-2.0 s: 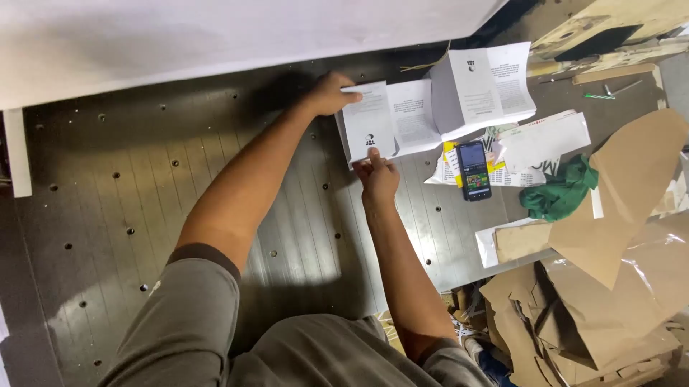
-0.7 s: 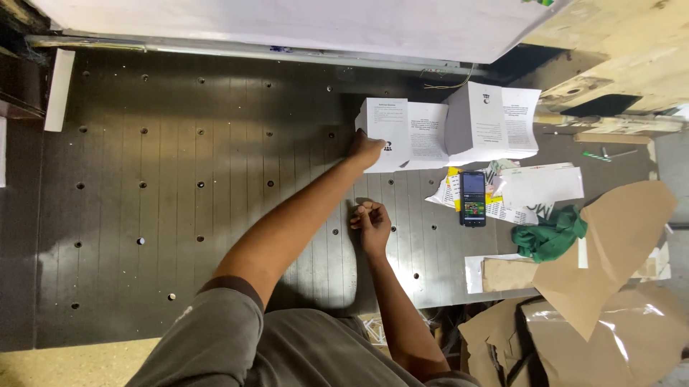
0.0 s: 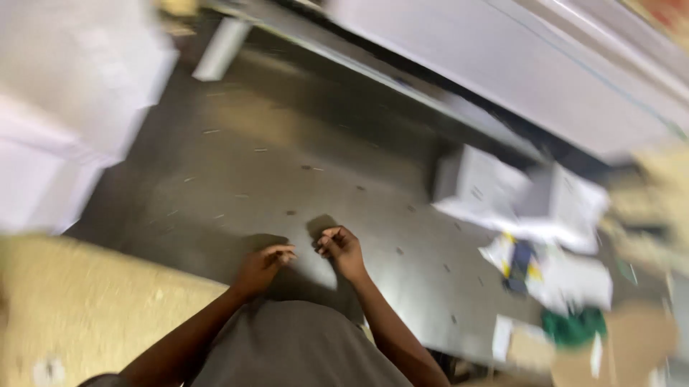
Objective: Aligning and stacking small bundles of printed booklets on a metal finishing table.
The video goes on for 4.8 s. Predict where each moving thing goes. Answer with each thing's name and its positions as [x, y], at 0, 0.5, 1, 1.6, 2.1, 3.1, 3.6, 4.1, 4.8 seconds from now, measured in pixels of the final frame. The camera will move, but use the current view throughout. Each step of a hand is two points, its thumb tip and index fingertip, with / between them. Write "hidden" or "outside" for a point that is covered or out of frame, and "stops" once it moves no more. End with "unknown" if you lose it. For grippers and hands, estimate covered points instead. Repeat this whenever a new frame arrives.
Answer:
left hand: [290, 257]/[296, 248] [78, 273]/[87, 262] [70, 255]/[44, 232] [58, 260]/[34, 238] [57, 260]/[33, 235] [86, 249]/[31, 224] [73, 244]/[35, 220] [74, 251]/[6, 231] [84, 240]/[29, 217]
right hand: [323, 238]/[324, 235] [114, 246]/[115, 238] [58, 234]/outside [44, 221]/outside [39, 223]/outside [40, 221]/outside [39, 225]/outside [38, 223]/outside [45, 225]/outside

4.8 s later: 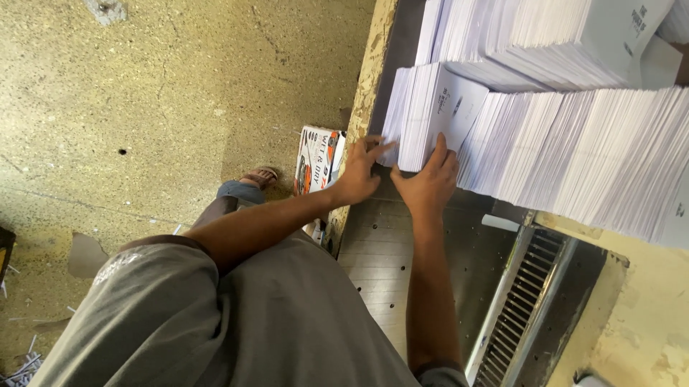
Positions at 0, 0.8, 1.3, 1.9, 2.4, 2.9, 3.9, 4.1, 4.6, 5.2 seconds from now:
white booklet bundle titled 'The Power of Focus': [441, 117] [443, 116] [444, 116] [451, 123] [394, 263] outside outside [394, 386] outside outside
left hand: [372, 178]/[393, 142] [375, 168]/[396, 147] [378, 175]/[399, 148] [433, 144]/[404, 121] [373, 264]/[358, 231] [392, 385]/[431, 348] outside/[436, 375] [377, 366]/[388, 355] outside/[433, 382] outside/[416, 376]
right hand: [397, 168]/[442, 135] [400, 167]/[444, 134] [401, 167]/[446, 134] [408, 174]/[452, 166] [390, 273]/[383, 267] [387, 380]/[403, 376] outside [398, 386]/[398, 380] outside outside

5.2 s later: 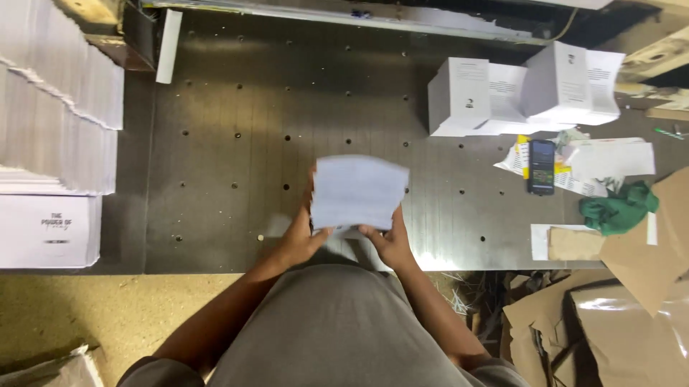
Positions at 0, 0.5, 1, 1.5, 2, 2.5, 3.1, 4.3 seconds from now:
white booklet bundle titled 'The Power of Focus': [358, 195] [351, 222] [351, 216] [354, 210] [359, 218] [360, 217] [358, 217] [348, 210]
left hand: [327, 226]/[319, 187] [323, 247]/[311, 187] [320, 241]/[315, 178] [325, 229]/[329, 180] [328, 232]/[317, 204] [336, 230]/[320, 214] [336, 231]/[315, 216] [335, 220]/[326, 199]
right hand: [362, 226]/[393, 189] [352, 246]/[388, 184] [354, 238]/[372, 204] [351, 231]/[373, 200] [352, 231]/[340, 214] [350, 226]/[342, 209] [346, 233]/[339, 211] [371, 221]/[363, 202]

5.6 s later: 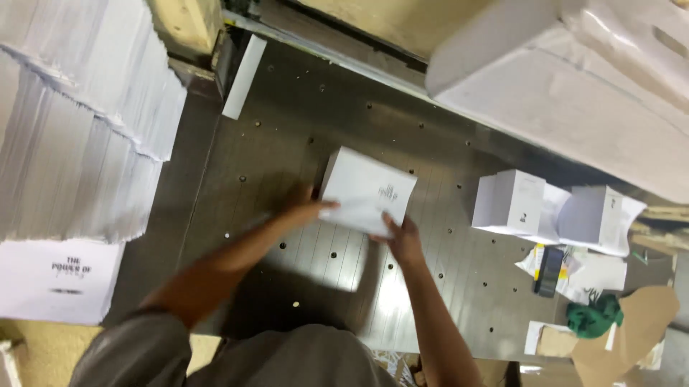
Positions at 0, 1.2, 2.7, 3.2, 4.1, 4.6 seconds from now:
white booklet bundle titled 'The Power of Focus': [367, 192] [383, 104] [378, 277] [373, 296] [396, 278] [363, 284]
left hand: [348, 204]/[309, 185] [364, 96]/[356, 103] [354, 290]/[352, 245] [346, 297]/[358, 271] [373, 308]/[357, 269] [359, 283]/[351, 245]
right hand: [382, 208]/[386, 209] [408, 113]/[411, 111] [370, 291]/[391, 266] [364, 303]/[391, 287] [381, 309]/[387, 296] [369, 289]/[380, 270]

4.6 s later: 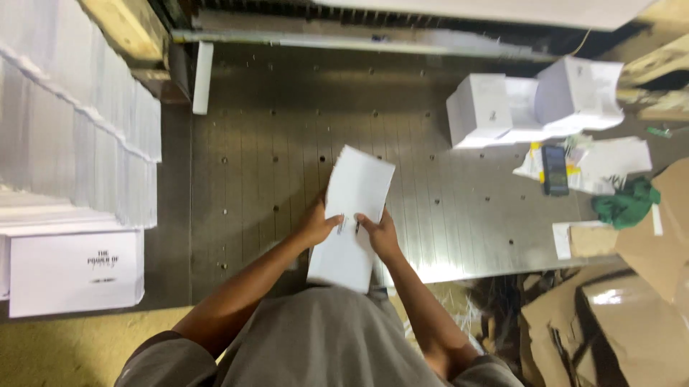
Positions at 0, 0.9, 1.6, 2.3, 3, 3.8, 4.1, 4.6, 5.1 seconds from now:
white booklet bundle titled 'The Power of Focus': [351, 218] [380, 185] [377, 170] [356, 226] [349, 232] [353, 235] [343, 231] [345, 222] [343, 223]
left hand: [346, 219]/[331, 189] [354, 207]/[343, 159] [353, 197]/[341, 149] [332, 243]/[320, 191] [318, 241]/[325, 213] [329, 243]/[316, 229] [319, 244]/[306, 224] [323, 236]/[325, 208] [331, 228]/[319, 195]
right hand: [354, 217]/[364, 203] [378, 203]/[391, 187] [381, 192]/[391, 175] [354, 242]/[380, 220] [346, 243]/[368, 226] [336, 235]/[330, 228] [347, 240]/[341, 218] [359, 234]/[350, 201] [350, 224]/[340, 211]

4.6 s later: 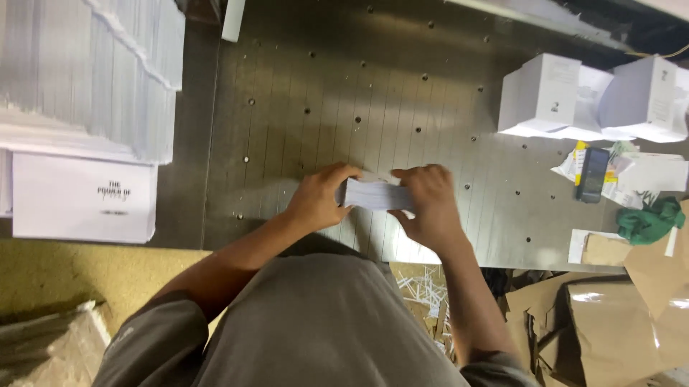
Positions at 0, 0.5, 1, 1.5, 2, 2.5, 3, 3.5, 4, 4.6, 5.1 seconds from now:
white booklet bundle titled 'The Power of Focus': [379, 195] [373, 192] [375, 187] [461, 238] [477, 255] [403, 150] [356, 155] [366, 25] [362, 7] [364, 4] outside
left hand: [351, 204]/[361, 175] [356, 194]/[352, 158] [340, 203]/[332, 152] [374, 244]/[367, 194] [385, 250]/[371, 220] [395, 200]/[370, 171] [349, 181]/[332, 176] [345, 40]/[324, 42] [336, 18]/[328, 28] [339, 17]/[331, 34] [334, 12]/[332, 31]
right hand: [391, 209]/[392, 174] [382, 196]/[376, 182] [398, 204]/[418, 181] [491, 240]/[488, 214] [523, 255]/[512, 228] [418, 151]/[433, 145] [377, 171]/[383, 165] [378, 59]/[381, 58] [384, 11]/[386, 17] [386, 21]/[387, 33] [387, 21]/[390, 26]

